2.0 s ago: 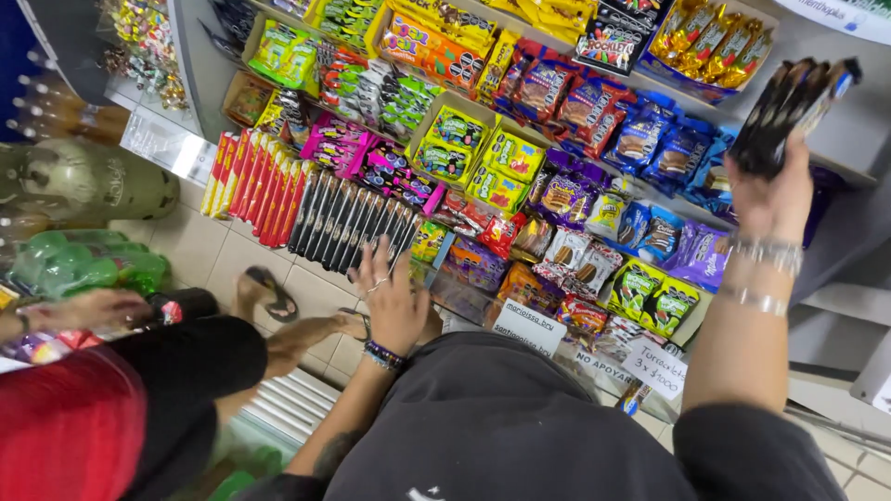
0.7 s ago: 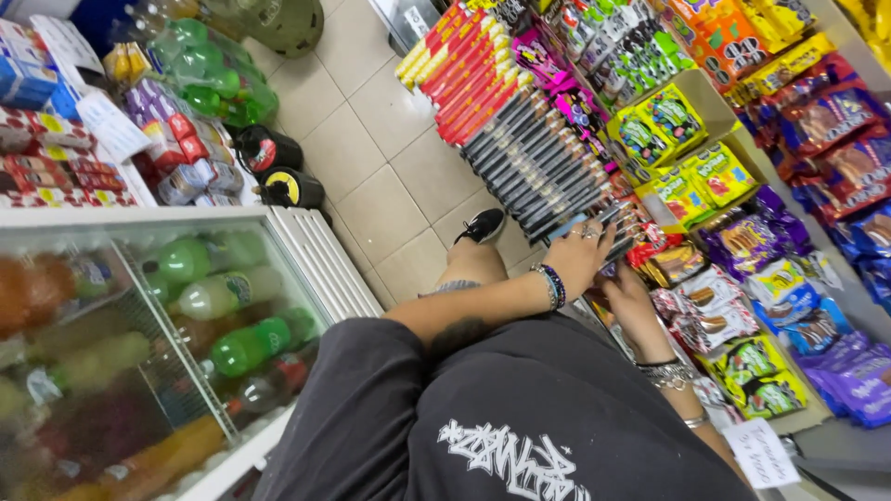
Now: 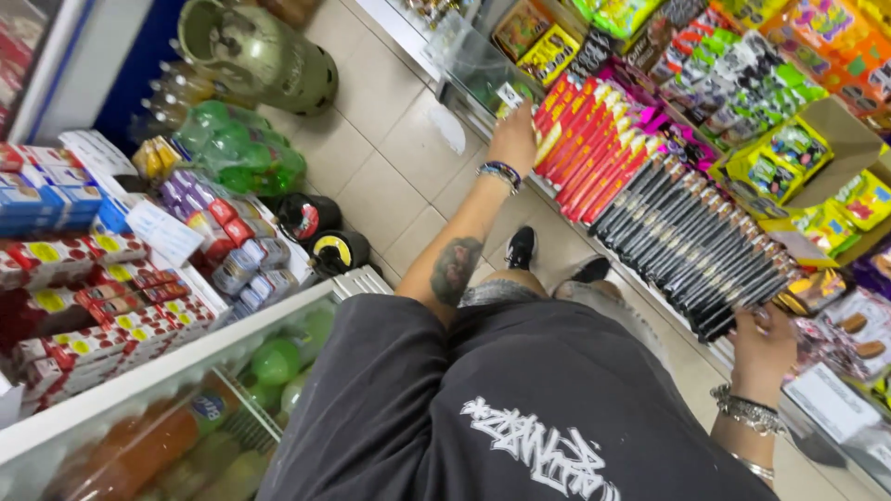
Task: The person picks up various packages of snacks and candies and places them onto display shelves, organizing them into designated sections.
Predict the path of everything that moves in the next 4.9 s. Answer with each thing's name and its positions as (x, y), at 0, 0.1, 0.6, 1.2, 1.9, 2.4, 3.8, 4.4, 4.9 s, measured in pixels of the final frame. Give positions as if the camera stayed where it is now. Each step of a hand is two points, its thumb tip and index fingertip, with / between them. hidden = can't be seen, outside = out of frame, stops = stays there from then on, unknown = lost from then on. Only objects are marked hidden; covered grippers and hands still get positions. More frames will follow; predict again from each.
bunch of black snack bars: (738, 296) (737, 284) (668, 232) (627, 189) (630, 188) (642, 202) (650, 195) stops
row of red and black snack bars: (640, 202) (640, 188) (580, 149) (539, 108) (535, 97) (544, 107) stops
left hand: (545, 127)/(532, 105) (535, 125)/(533, 108) (479, 85)/(493, 70) (452, 52)/(459, 44) (439, 3)/(442, 47) (433, 12)/(445, 40) (665, 227)/(675, 204) (638, 313)/(624, 304) (669, 332)/(649, 322)
right hand: (740, 306)/(765, 303) (733, 301)/(760, 297) (672, 253)/(702, 245) (653, 231)/(667, 225) (652, 238)/(652, 230) (659, 247)/(659, 242) outside outside outside

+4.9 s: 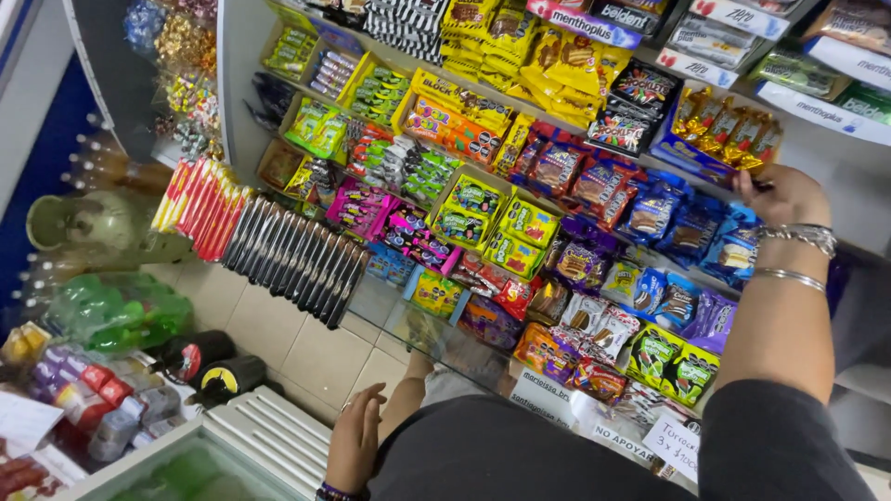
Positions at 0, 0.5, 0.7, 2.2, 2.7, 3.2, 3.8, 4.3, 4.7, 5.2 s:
box of gold-wrapped chocolates: (720, 132) (611, 268) (489, 319) (373, 311) stops
snack bar with handwritten price sign: (672, 448) (672, 448) (672, 448) (672, 448) (672, 448) (672, 448) (678, 457) (699, 461) (682, 469) (682, 464)
left hand: (374, 395)/(387, 387) (390, 370)/(399, 361) (405, 354)/(417, 344) unknown
right hand: (755, 180)/(761, 169) (646, 301)/(653, 287) (560, 315)/(553, 294) (703, 207)/(723, 179) outside/(882, 289) (758, 395)/(753, 374) (647, 456)/(708, 436) (679, 483)/(709, 449) (659, 490)/(698, 459) (661, 485)/(696, 459)

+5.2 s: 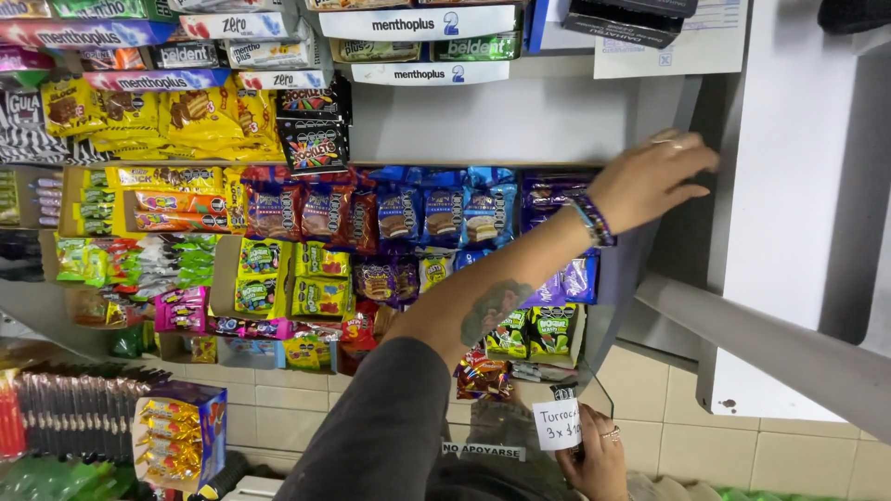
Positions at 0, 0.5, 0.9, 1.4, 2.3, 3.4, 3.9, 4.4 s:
snack bar with handwritten price sign: (560, 424) (554, 428) (554, 429) (555, 420) (408, 394) (266, 389) (207, 466) (42, 416)
left hand: (705, 190)/(715, 170) (601, 177)/(624, 144) (603, 180)/(625, 156) (644, 195)/(644, 187) (296, 486)/(290, 488) (264, 424)/(270, 405) (223, 492)/(234, 474) (115, 428)/(127, 417)
right hand: (558, 446)/(581, 407) (553, 450)/(577, 409) (555, 452)/(577, 413) (555, 442)/(576, 404) (423, 406)/(437, 371) (313, 433)/(301, 401) (408, 409)/(409, 395) (357, 447)/(355, 428)

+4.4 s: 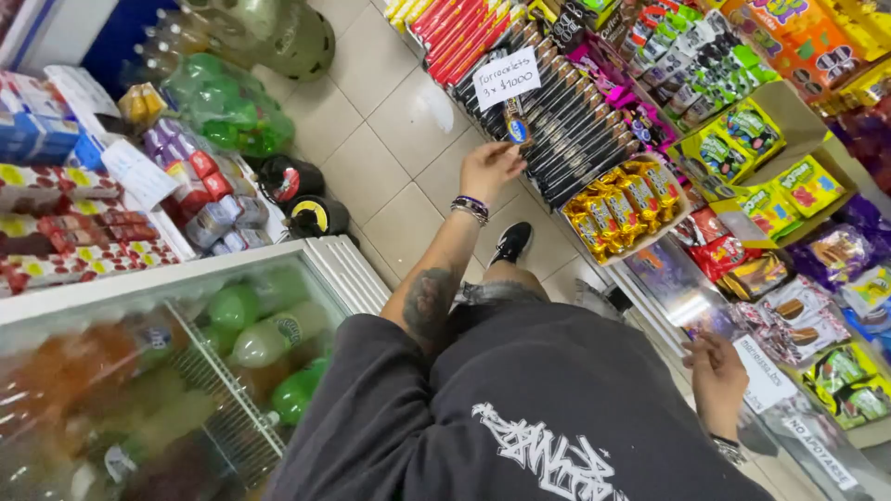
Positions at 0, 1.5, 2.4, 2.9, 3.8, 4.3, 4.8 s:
snack bar with handwritten price sign: (508, 86) (525, 80) stops
black Rocklets candy packets: outside outside outside (869, 157) (634, 239) (635, 233) (637, 231)
left hand: (517, 150)/(515, 147) (616, 295)/(624, 270) (623, 306)/(649, 275) (634, 304)/(645, 276) (618, 292)/(649, 257) (624, 294)/(643, 263) (608, 288)/(633, 245)
right hand: (704, 354)/(699, 336) outside outside outside outside outside outside

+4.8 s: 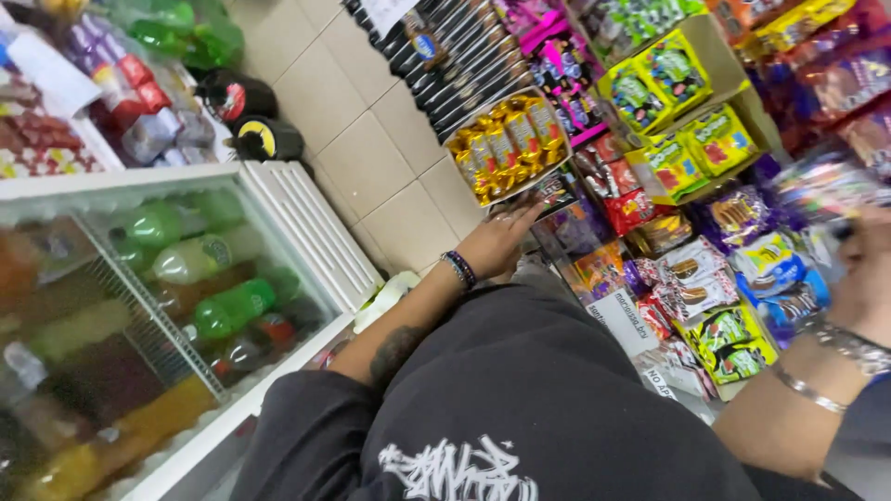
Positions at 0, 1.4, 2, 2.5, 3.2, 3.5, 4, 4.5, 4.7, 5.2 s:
black Rocklets candy packets: (543, 192) (540, 189) (535, 185) (537, 181) (541, 183) (541, 182) (539, 186) (551, 181) (558, 179) (563, 183)
black Rocklets candy packets: (824, 188) (564, 214) (557, 212) hidden hidden hidden hidden hidden hidden hidden
black Rocklets candy packets: hidden outside (750, 180) (558, 208) (567, 212) (565, 209) (563, 217) (567, 212) (571, 212) (576, 213)
left hand: (515, 249)/(541, 206) (520, 248)/(559, 222) (522, 247)/(541, 220) (547, 244)/(565, 212) (559, 246)/(578, 209) (556, 244)/(577, 211) (551, 246)/(578, 211) (548, 249)/(571, 224) stops
right hand: (803, 210)/(823, 216) outside (791, 191)/(810, 196) (577, 190)/(592, 189) (588, 222)/(608, 211) (578, 229)/(596, 200) (654, 194)/(677, 180) outside outside outside

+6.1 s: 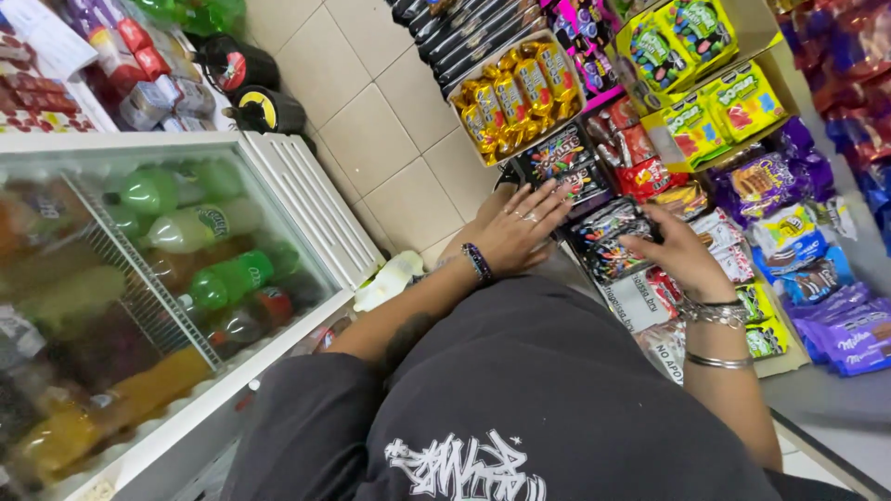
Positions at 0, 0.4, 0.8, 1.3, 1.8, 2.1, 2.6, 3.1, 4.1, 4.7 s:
stack of black Rocklets packets: (614, 239) (594, 238) (592, 247) (597, 239) (597, 237) (599, 234) (602, 232) (606, 231) (592, 242) (592, 242)
left hand: (549, 242)/(573, 201) (565, 233)/(594, 208) (561, 230)/(593, 208) (529, 224)/(544, 206) (570, 243)/(554, 238) (570, 249)/(560, 237) (573, 243)/(565, 237) (578, 239)/(570, 235) (557, 228)/(528, 210) (552, 223)/(533, 202)
right hand: (630, 241)/(641, 210) (592, 238)/(614, 202) (603, 232)/(616, 201) (609, 280)/(640, 220) (593, 239)/(622, 204) (604, 238)/(629, 204) (615, 231)/(637, 209) (616, 222)/(638, 201) (585, 225)/(594, 143) (590, 204)/(590, 138)

